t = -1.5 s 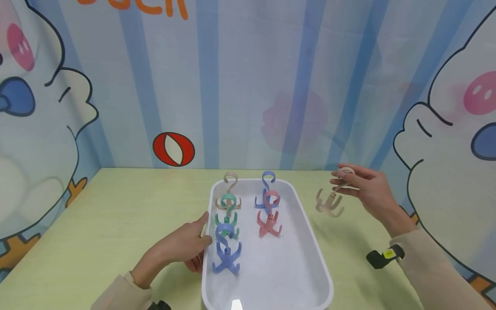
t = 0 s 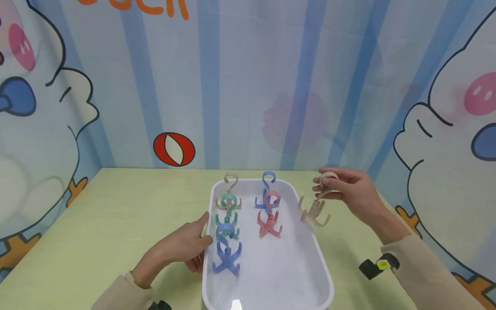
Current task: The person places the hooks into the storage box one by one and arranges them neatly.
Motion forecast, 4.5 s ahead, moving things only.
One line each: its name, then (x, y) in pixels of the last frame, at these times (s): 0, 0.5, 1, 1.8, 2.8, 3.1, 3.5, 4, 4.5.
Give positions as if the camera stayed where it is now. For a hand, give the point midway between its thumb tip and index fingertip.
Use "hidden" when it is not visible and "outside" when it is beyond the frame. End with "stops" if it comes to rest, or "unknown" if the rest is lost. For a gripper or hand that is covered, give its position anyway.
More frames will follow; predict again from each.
beige plastic multi-prong hook: (316, 205) (311, 210) (308, 214) (300, 221) (292, 231) (289, 237) (287, 241) (285, 244) (282, 247)
right hand: (313, 176) (308, 180) (304, 184) (296, 191) (287, 204) (284, 210) (281, 214) (280, 217) (277, 220)

